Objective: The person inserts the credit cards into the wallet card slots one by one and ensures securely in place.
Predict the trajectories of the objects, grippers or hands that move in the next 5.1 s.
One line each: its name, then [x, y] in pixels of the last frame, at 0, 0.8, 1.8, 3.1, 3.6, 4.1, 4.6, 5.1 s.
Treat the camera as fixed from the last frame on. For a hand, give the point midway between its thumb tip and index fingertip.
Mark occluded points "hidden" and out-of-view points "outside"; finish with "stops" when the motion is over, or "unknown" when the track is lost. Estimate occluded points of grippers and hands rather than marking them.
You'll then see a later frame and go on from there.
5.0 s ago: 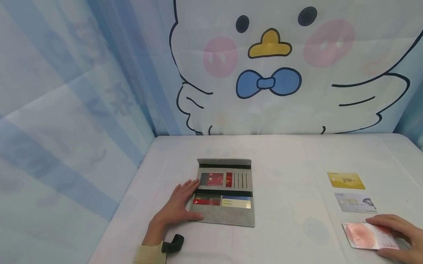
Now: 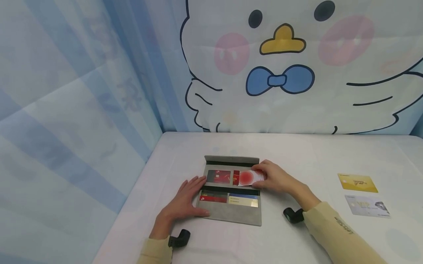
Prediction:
white card with red circle: [252, 178] [249, 178] [247, 178] [242, 178] stops
right hand: [253, 177] [249, 177] [248, 177] [243, 177] [240, 177] [240, 177] [240, 177] [243, 177]

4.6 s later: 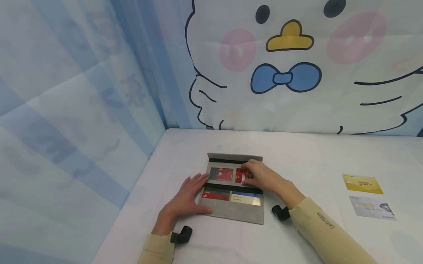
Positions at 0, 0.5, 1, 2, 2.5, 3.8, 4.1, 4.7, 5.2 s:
silver credit card: [372, 208] [372, 208] [372, 208] [372, 208] hidden [373, 207] [374, 208] [370, 209] [348, 197]
right hand: [243, 176] [246, 175] [258, 177] [296, 182] [337, 194] [379, 207] [379, 206] [372, 210] [351, 198]

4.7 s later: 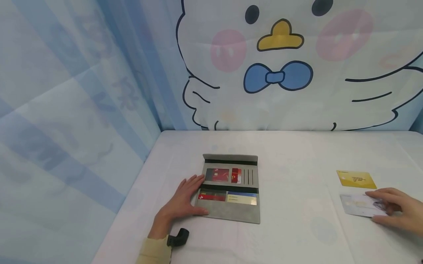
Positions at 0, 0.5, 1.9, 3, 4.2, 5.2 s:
silver credit card: [364, 205] [341, 194] [274, 176] [255, 177] stops
right hand: [366, 205] [345, 194] [278, 178] [258, 176] stops

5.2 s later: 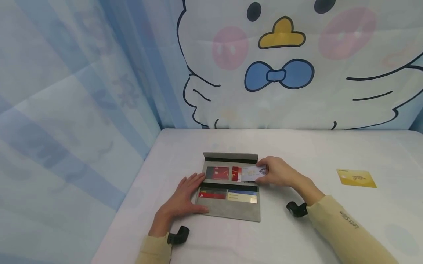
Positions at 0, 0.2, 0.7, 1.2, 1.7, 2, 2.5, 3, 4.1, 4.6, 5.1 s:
silver credit card: [254, 173] [255, 175] [253, 173] [254, 175] [250, 174] [249, 175] [249, 175] [248, 175] [247, 174] stops
right hand: [257, 174] [258, 175] [256, 174] [253, 175] [249, 175] [254, 175] [254, 175] [251, 174] [250, 173] [244, 173] [243, 174]

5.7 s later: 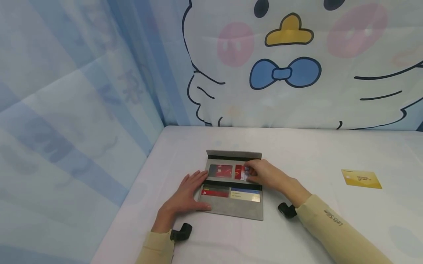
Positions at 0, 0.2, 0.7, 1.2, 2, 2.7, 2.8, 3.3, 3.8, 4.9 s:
right hand: [245, 174] [246, 173] [255, 171] [268, 170] [292, 172] [326, 174] [331, 173] [357, 174] [365, 176] [367, 178]

